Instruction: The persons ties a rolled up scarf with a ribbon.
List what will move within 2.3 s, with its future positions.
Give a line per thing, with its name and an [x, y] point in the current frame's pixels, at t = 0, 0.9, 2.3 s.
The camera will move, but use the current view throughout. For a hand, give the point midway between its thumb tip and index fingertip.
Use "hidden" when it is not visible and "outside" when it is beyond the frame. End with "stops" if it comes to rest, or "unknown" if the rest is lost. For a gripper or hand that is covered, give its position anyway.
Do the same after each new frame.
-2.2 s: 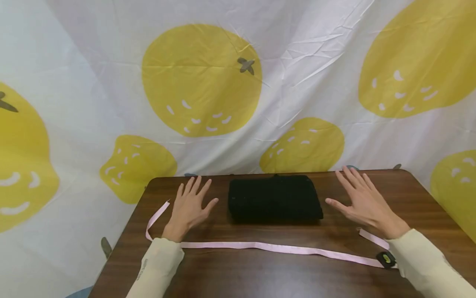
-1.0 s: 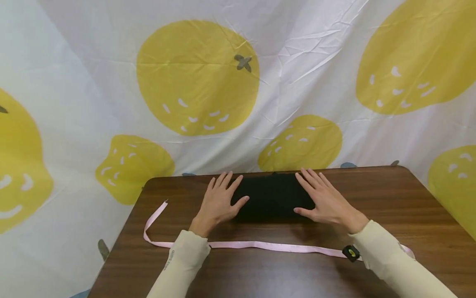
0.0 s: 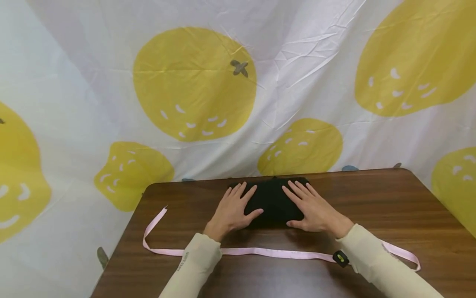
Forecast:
right hand: [285, 202] [288, 200] [293, 194]

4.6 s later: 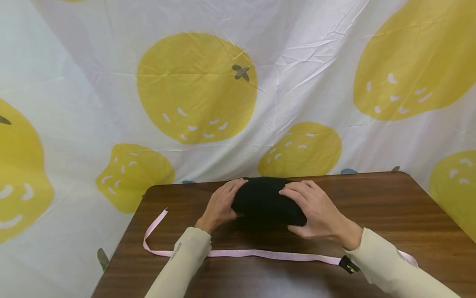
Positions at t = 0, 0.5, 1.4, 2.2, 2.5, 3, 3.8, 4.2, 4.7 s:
black rolled scarf: [267, 199] [270, 205] [273, 212] [276, 221] [274, 226] [274, 233] [272, 239] stops
left hand: [249, 194] [252, 193] [260, 197] [265, 204] [263, 207] [260, 211] [260, 213] [260, 215] unknown
right hand: [283, 203] [279, 213] [270, 237] [265, 254] [262, 257] [258, 258] [257, 273] [259, 274] [259, 276]

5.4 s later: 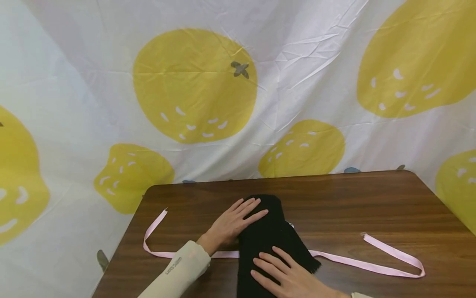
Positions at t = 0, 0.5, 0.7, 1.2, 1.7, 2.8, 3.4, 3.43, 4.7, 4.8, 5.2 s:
left hand: [258, 216] [255, 216] [250, 212] [241, 214] [232, 224] [228, 243] [225, 245] [225, 244] [228, 237] stops
right hand: [259, 282] [260, 282] [263, 278] [282, 234] [307, 226] [316, 247] [314, 241] [314, 240] [313, 232] [313, 232] [315, 240]

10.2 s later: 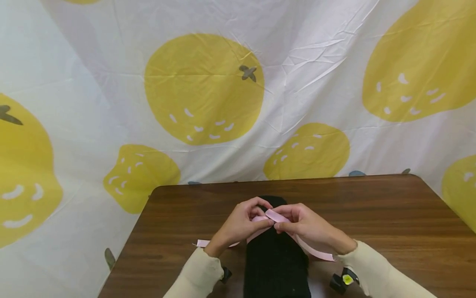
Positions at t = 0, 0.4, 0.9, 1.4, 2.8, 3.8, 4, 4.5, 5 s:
left hand: [273, 212] [272, 209] [271, 207] [270, 206] [261, 201] [251, 192] [247, 191] [238, 187] [231, 187]
right hand: [271, 217] [268, 216] [267, 216] [268, 216] [273, 212] [271, 205] [273, 202] [279, 195] [288, 189]

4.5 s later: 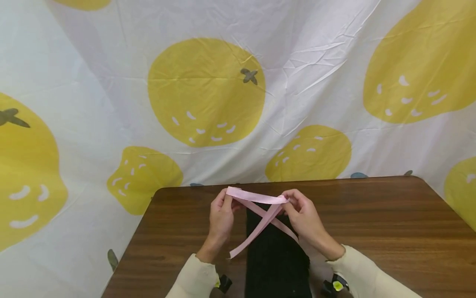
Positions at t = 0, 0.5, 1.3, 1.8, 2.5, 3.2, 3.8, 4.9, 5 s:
pink satin ribbon: [269, 217] [269, 220] [272, 224] stops
left hand: [240, 188] [232, 188] [211, 192] [199, 197] [193, 205] [196, 215] [199, 223] [196, 224] [193, 223]
right hand: [280, 197] [290, 190] [320, 187] [340, 195] [353, 197] [352, 207] [350, 214] [359, 211] [361, 211]

